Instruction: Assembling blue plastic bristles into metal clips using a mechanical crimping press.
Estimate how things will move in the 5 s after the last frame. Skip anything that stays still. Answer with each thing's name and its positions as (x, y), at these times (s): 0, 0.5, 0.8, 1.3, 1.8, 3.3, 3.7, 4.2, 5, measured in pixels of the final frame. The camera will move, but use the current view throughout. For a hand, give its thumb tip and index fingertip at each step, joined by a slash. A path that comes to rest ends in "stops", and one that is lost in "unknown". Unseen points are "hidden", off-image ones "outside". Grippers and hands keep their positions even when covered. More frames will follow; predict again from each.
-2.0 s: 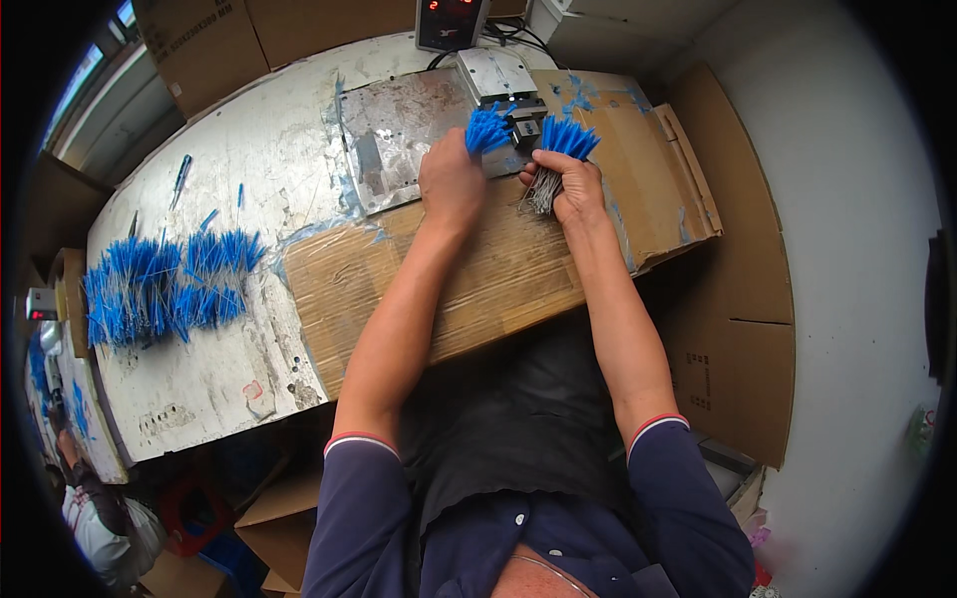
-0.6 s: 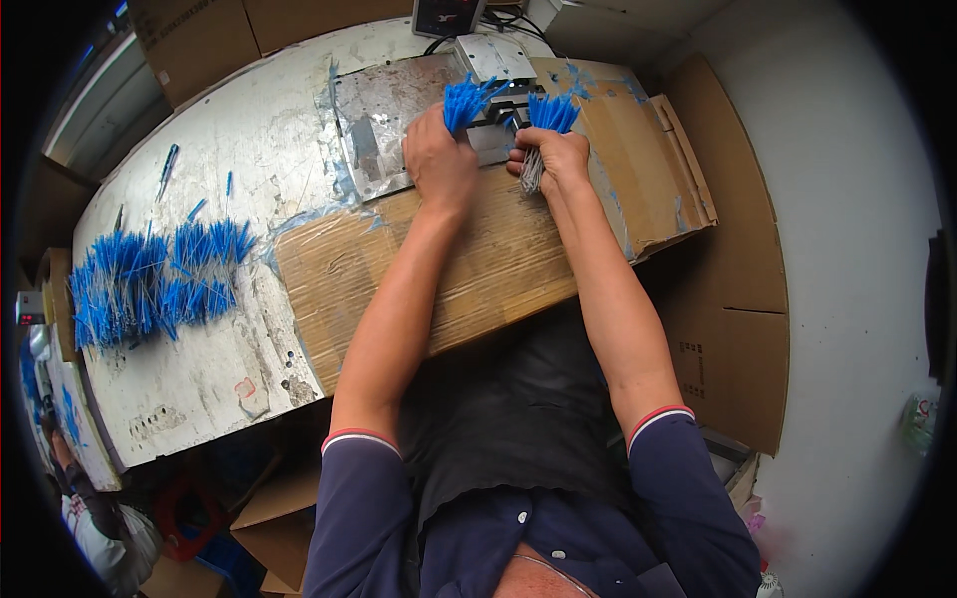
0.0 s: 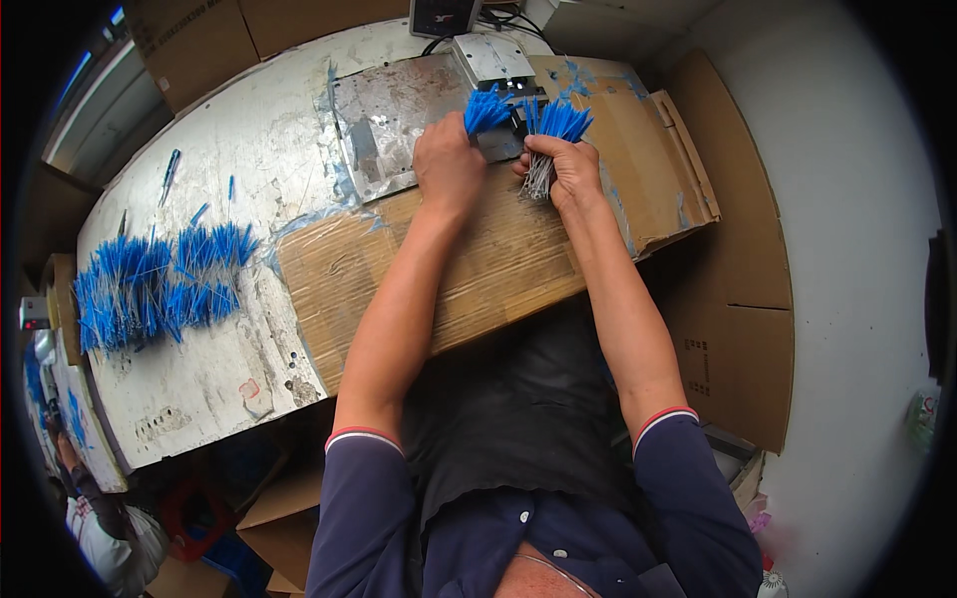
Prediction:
bundle of blue-tipped wire brushes: (483, 115) (460, 102) (459, 104) (470, 109) (471, 108) (478, 107) (486, 113) (457, 103) (484, 111)
bundle of blue-tipped wire brushes: (552, 139) (539, 144) (536, 140) (533, 150) (531, 151) (548, 136) (547, 142) (539, 134) (548, 137)
left hand: (466, 136)/(466, 124) (457, 132)/(456, 122) (463, 118)/(460, 114) (485, 121)/(480, 114) (483, 121)/(478, 112) (459, 132)/(456, 121) (460, 138)/(462, 124) (449, 128)/(444, 120) (463, 136)/(460, 116)
right hand: (531, 136)/(533, 141) (519, 147)/(520, 152) (517, 144)/(518, 147) (506, 157)/(509, 151) (506, 159)/(507, 155) (525, 137)/(532, 136) (527, 147)/(531, 148) (520, 147)/(525, 148) (522, 135)/(525, 139)

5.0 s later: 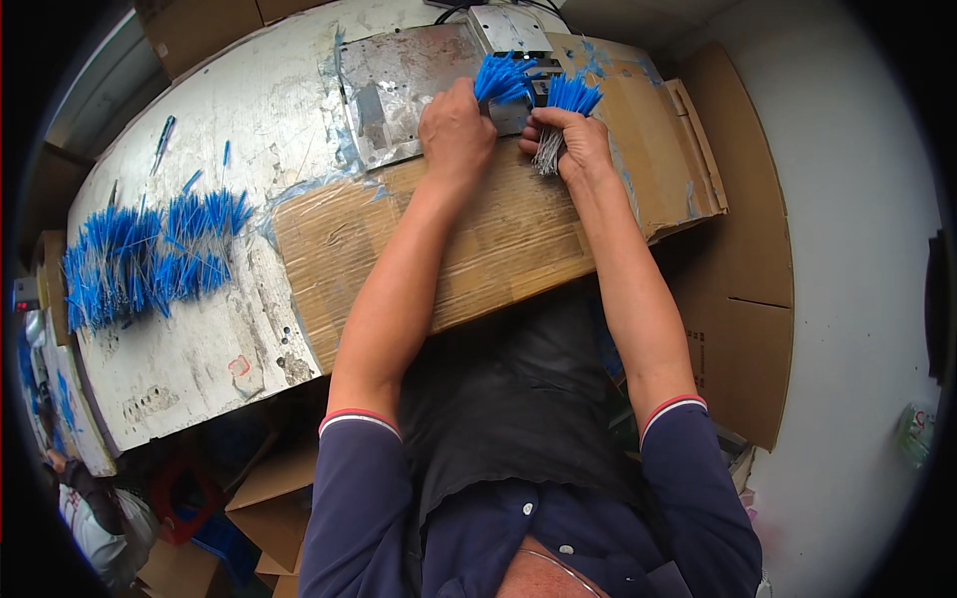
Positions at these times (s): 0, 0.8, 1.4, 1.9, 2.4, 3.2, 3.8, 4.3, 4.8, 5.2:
bundle of blue-tipped wire brushes: (499, 82) (465, 69) (493, 80) (503, 85) (477, 72) (497, 80) (500, 86) (477, 70) (497, 79) (505, 86)
left hand: (476, 107)/(474, 86) (457, 99)/(454, 89) (472, 97)/(467, 89) (476, 102)/(475, 92) (466, 94)/(460, 89) (477, 101)/(472, 94) (470, 104)/(474, 92) (462, 93)/(458, 88) (478, 97)/(471, 88) (475, 108)/(477, 96)
right hand: (537, 109)/(539, 114) (534, 119)/(536, 124) (536, 110)/(540, 114) (537, 121)/(543, 125) (535, 114)/(542, 116) (541, 107)/(546, 111) (547, 126)/(553, 134) (536, 108)/(541, 113) (548, 111)/(548, 116) (543, 119)/(544, 122)

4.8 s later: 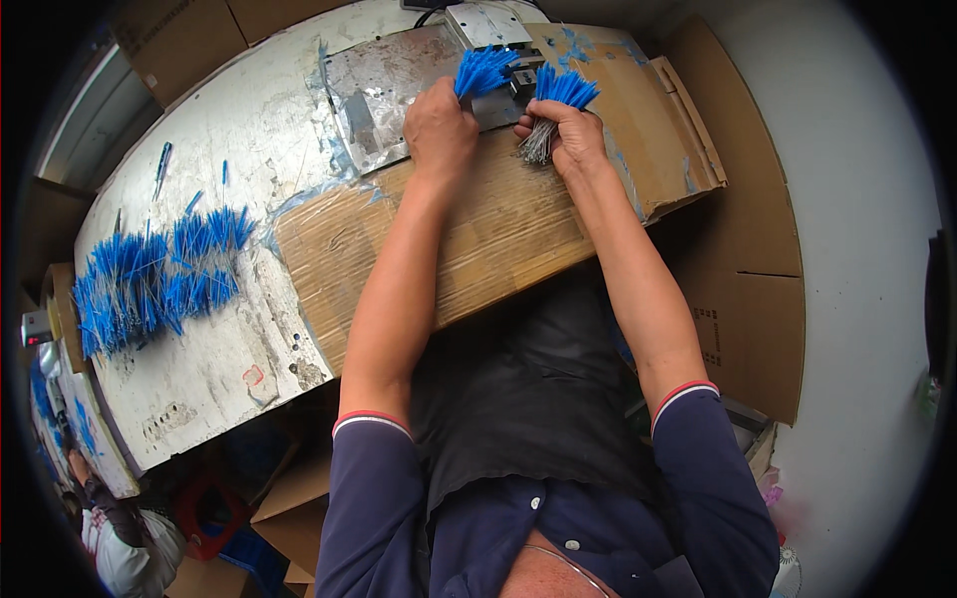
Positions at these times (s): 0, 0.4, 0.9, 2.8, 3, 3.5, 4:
bundle of blue-tipped wire brushes: (480, 75) (489, 81) (467, 69) (483, 73) (489, 77) (458, 66) (478, 74)

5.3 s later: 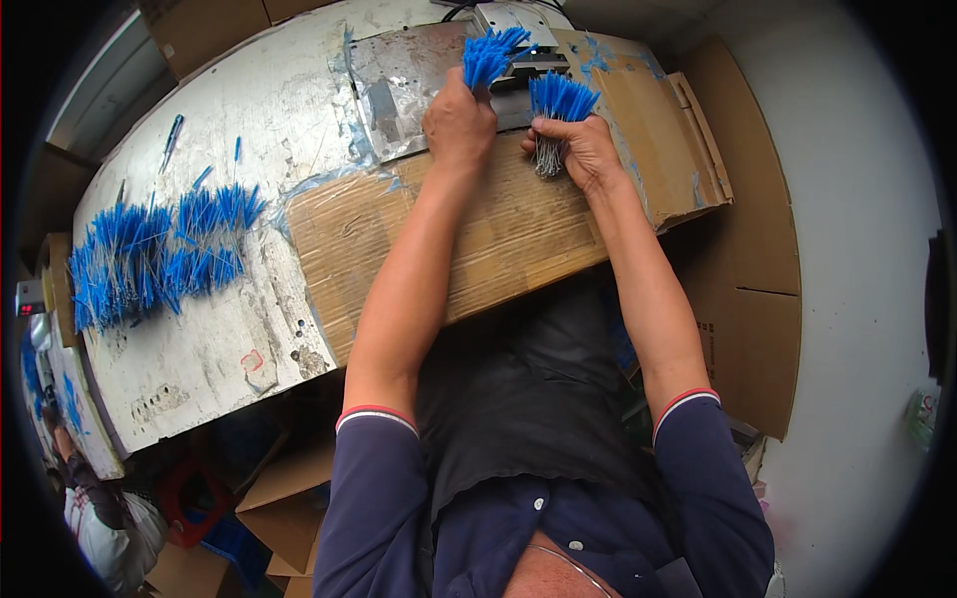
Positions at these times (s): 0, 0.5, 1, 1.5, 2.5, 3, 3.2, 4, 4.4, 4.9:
bundle of blue-tipped wire brushes: (486, 61) (482, 61) (485, 63) (483, 62) (486, 67) (451, 59) (452, 59) (507, 70) (514, 75) (480, 61)
bundle of blue-tipped wire brushes: (558, 117) (562, 106) (560, 104) (561, 108) (550, 117) (568, 106) (569, 102) (576, 109) (574, 116) (570, 116)
left hand: (481, 91)/(468, 79) (480, 89)/(466, 78) (478, 80)/(466, 74) (479, 84)/(469, 77) (504, 78)/(506, 83) (468, 71)/(467, 72) (468, 70)/(461, 72) (489, 93)/(478, 86) (487, 102)/(487, 91) (474, 85)/(470, 77)
right hand: (537, 119)/(540, 116) (538, 114)/(550, 115) (535, 102)/(541, 104) (535, 106)/(542, 108) (521, 121)/(530, 110) (540, 111)/(550, 114) (538, 108)/(549, 107) (556, 110)/(558, 110) (556, 117)/(556, 117) (550, 120)/(554, 118)

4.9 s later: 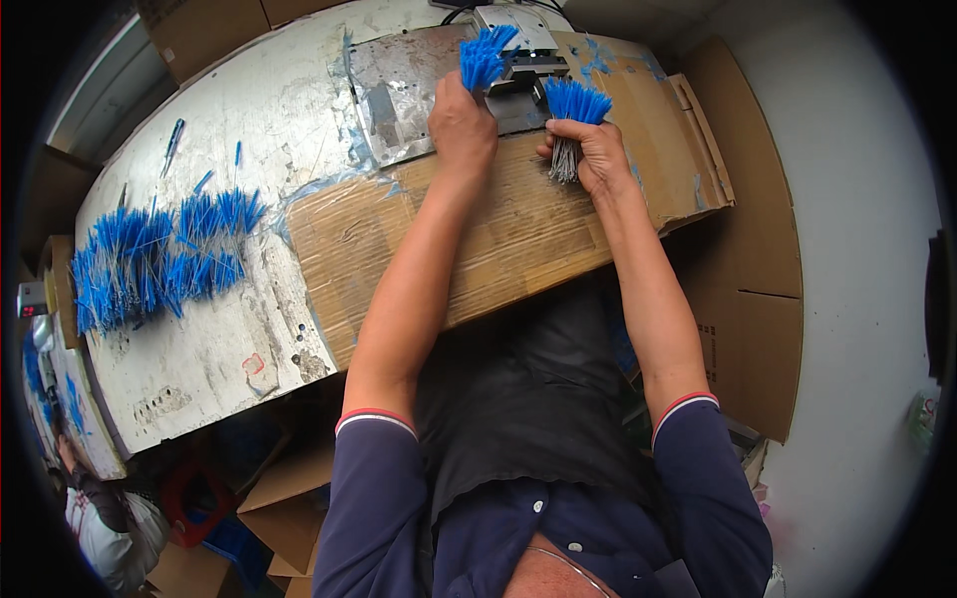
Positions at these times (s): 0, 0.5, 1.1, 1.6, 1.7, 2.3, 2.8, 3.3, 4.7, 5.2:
bundle of blue-tipped wire brushes: (481, 64) (503, 71) (486, 72) (476, 71) (477, 71) (448, 66) (510, 75) (514, 76) (494, 69) (515, 78)
left hand: (475, 89)/(471, 80) (515, 89)/(511, 84) (508, 87)/(506, 89) (503, 89)/(503, 91) (502, 88)/(502, 91) (469, 78)/(461, 76) (485, 99)/(485, 86) (488, 98)/(485, 90) (475, 96)/(475, 80) (486, 101)/(489, 88)
right hand: (552, 124)/(555, 121) (534, 123)/(541, 112) (531, 125)/(531, 118) (533, 125)/(542, 116) (535, 126)/(544, 115) (544, 108)/(554, 115) (558, 106)/(557, 108) (555, 119)/(556, 115) (548, 104)/(551, 109) (549, 115)/(557, 118)

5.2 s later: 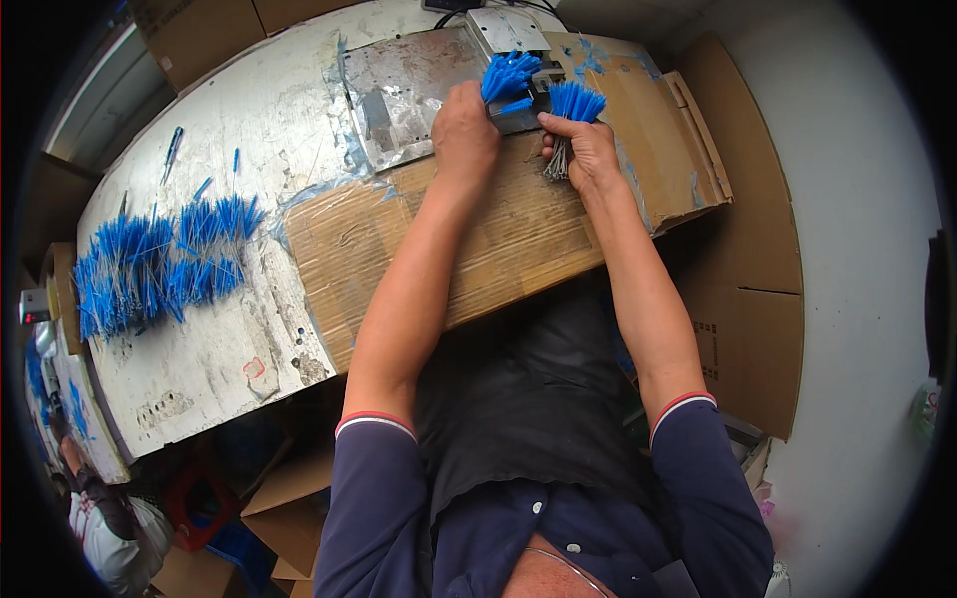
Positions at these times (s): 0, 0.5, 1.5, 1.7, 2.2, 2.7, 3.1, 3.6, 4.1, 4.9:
bundle of blue-tipped wire brushes: (507, 81) (511, 87) (489, 73) (496, 75) (504, 82) (500, 75) (485, 76) (469, 71) (448, 66) (495, 73)
bundle of blue-tipped wire brushes: (570, 121) (561, 123) (568, 114) (570, 117) (561, 119) (547, 118) (546, 122) (560, 121) (559, 106) (569, 119)
left hand: (479, 104)/(481, 91) (479, 108)/(482, 95) (467, 100)/(466, 88) (474, 102)/(471, 93) (475, 107)/(476, 96) (513, 94)/(503, 85) (506, 99)/(496, 85) (488, 88)/(485, 86) (464, 81)/(461, 78) (474, 98)/(473, 91)
right hand: (542, 116)/(550, 119) (535, 131)/(540, 126) (549, 107)/(548, 112) (549, 113)/(550, 115) (538, 117)/(543, 114) (513, 126)/(521, 121) (524, 123)/(530, 116) (532, 123)/(538, 121) (536, 108)/(540, 116) (541, 116)/(549, 115)

